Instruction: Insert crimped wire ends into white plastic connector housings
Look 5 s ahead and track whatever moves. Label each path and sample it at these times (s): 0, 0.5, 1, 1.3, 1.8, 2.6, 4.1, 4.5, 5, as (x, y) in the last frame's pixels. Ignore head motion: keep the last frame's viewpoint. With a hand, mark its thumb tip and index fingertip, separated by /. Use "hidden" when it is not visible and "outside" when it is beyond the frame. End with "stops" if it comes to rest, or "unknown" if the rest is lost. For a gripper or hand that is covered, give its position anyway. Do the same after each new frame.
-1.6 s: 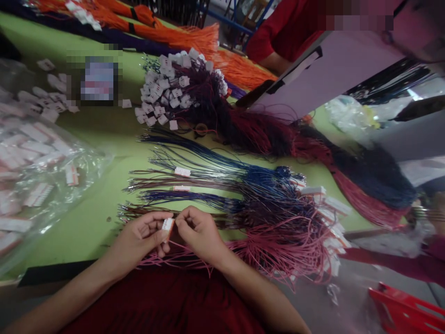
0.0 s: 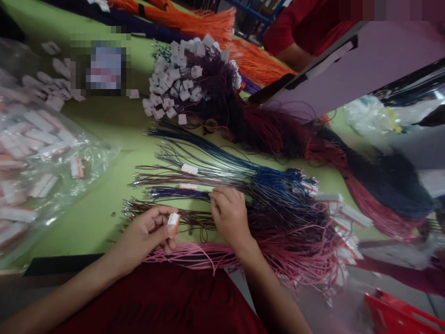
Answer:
white and orange connector housing: (173, 223) (178, 217) (175, 209) (175, 210) (175, 210) (176, 215) (180, 202) (178, 200) (178, 206)
pink crimped wire: (191, 244) (189, 235) (188, 226) (188, 228) (187, 229) (188, 232) (198, 227) (197, 224) (195, 231)
purple crimped wire: (209, 194) (171, 234) (189, 206) (189, 206) (187, 207) (183, 212) hidden hidden hidden
reddish-brown crimped wire: hidden hidden hidden hidden hidden hidden (201, 181) (199, 182) (213, 182)
left hand: (179, 223)/(177, 214) (187, 224)/(183, 210) (179, 211)/(178, 199) (178, 211)/(177, 199) (179, 211)/(178, 200) (181, 216)/(180, 204) (187, 202)/(187, 194) (184, 197)/(178, 183) (182, 205)/(179, 189)
right hand: (214, 199)/(208, 198) (184, 227)/(177, 235) (196, 206)/(191, 210) (196, 206)/(194, 213) (196, 208)/(193, 217) (186, 210)/(185, 220) (207, 182)/(204, 185) (205, 182)/(203, 184) (217, 185)/(214, 190)

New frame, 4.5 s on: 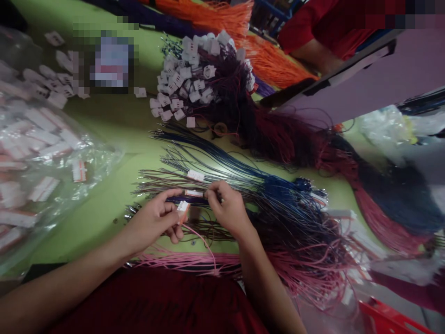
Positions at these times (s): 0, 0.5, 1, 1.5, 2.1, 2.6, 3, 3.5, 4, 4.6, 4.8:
pink crimped wire: (202, 238) (199, 245) (198, 236) (197, 226) (194, 226) (190, 225) (192, 226) (196, 250) (195, 242) (199, 241) (198, 237)
reddish-brown crimped wire: (204, 191) (219, 191) (165, 239) (194, 206) (193, 209) (189, 205) (191, 208) hidden hidden hidden hidden
gray crimped wire: hidden hidden hidden hidden hidden hidden hidden (227, 181) (227, 176) (229, 181) (171, 222)
left hand: (189, 210)/(183, 191) (187, 217)/(184, 196) (188, 213)/(186, 195) (185, 205)/(185, 193) (186, 206)/(186, 193) (187, 209)/(186, 197) (188, 211)/(186, 197) (182, 212)/(185, 205) (184, 212)/(187, 207) (184, 208)/(185, 199) (184, 203)/(185, 194)
right hand: (211, 192)/(209, 194) (223, 195)/(220, 200) (183, 232)/(178, 241) (202, 208)/(197, 210) (200, 209)/(196, 219) (192, 208)/(189, 219) (195, 210)/(190, 216) (225, 186)/(219, 189) (232, 178)/(227, 179) (231, 182)/(225, 182) (190, 214)/(181, 217)

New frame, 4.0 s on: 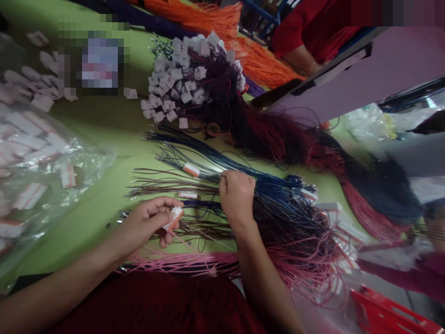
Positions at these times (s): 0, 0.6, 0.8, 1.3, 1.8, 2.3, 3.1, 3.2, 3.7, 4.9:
white and orange connector housing: (173, 218) (174, 213) (174, 204) (173, 204) (175, 207) (174, 205) (175, 206) (173, 206) (171, 205) (176, 206)
pink crimped wire: (191, 242) (194, 241) (193, 237) (190, 227) (185, 224) (183, 221) (184, 222) (184, 223) (185, 223) (189, 224)
gray crimped wire: (220, 175) (223, 180) (165, 223) (187, 208) (186, 209) (183, 206) (181, 206) (180, 206) (178, 201) hidden
left hand: (178, 213)/(182, 207) (178, 209)/(180, 200) (178, 204)/(179, 195) (175, 202)/(176, 193) (177, 205)/(178, 194) stops
right hand: (225, 177)/(221, 178) (224, 181)/(219, 181) (184, 214)/(175, 218) (194, 209)/(190, 209) (192, 211)/(187, 219) (189, 209)/(188, 220) (184, 210)/(181, 215) (185, 209)/(181, 214) (190, 194)/(187, 201) (197, 216)/(193, 219)

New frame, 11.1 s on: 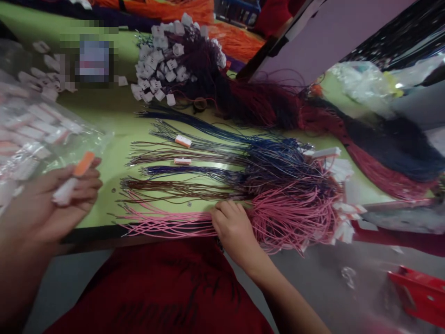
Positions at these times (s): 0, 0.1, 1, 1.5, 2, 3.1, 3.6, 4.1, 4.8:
white and orange connector housing: (84, 164) (115, 176) (152, 194) (162, 199) (161, 199) (162, 199) (158, 203) (165, 208) (170, 206)
white and orange connector housing: (65, 191) (97, 203) (136, 222) (147, 222) (146, 222) (147, 217) (143, 221) (147, 224) (152, 211)
pink crimped wire: (210, 216) (210, 218) (158, 301) (178, 205) (174, 212) (170, 213) (173, 210) (186, 216) (182, 226)
brown crimped wire: hidden hidden hidden hidden hidden hidden hidden (213, 192) (172, 224)
left hand: (99, 179)/(99, 165) (117, 191)/(119, 175) (151, 200)/(148, 182) (164, 196)/(164, 187) (162, 197)/(162, 188) (168, 198)/(163, 191) (164, 202)/(160, 195) (167, 206)/(167, 199) (170, 202)/(170, 190)
right hand: (215, 213)/(211, 216) (214, 213)/(213, 219) (186, 267)/(184, 276) (185, 207)/(179, 211) (182, 213)/(179, 222) (174, 212)/(173, 223) (178, 204)/(177, 212) (216, 191)/(214, 192) (194, 215)/(187, 220)

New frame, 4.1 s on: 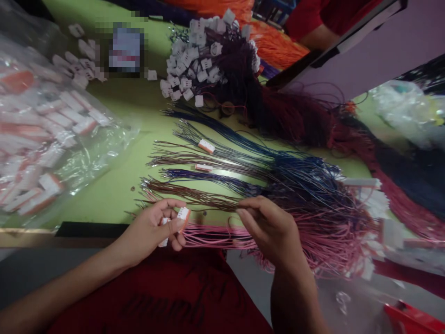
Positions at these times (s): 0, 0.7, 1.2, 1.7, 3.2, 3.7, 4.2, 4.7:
white and orange connector housing: (183, 218) (189, 216) (187, 195) (192, 198) stops
white and orange connector housing: (164, 233) (170, 220) (172, 211) (176, 213) stops
pink crimped wire: (205, 231) (201, 240) (205, 213) (206, 221) (211, 225) (212, 219) stops
brown crimped wire: (235, 209) (203, 249) (204, 192) (202, 196) (203, 196) (208, 200) hidden hidden
left hand: (187, 218)/(185, 208) (192, 215)/(188, 198) (193, 194)/(188, 186) (196, 197)/(193, 188) (200, 200)/(196, 192) (197, 196)/(192, 189) (201, 193)/(197, 190) (199, 195)/(196, 190)
right hand: (239, 209)/(236, 209) (227, 243)/(220, 249) (214, 195)/(209, 197) (210, 200)/(206, 206) (208, 195)/(210, 200) (217, 184)/(213, 189) (231, 179)/(225, 180) (234, 180)/(228, 182)

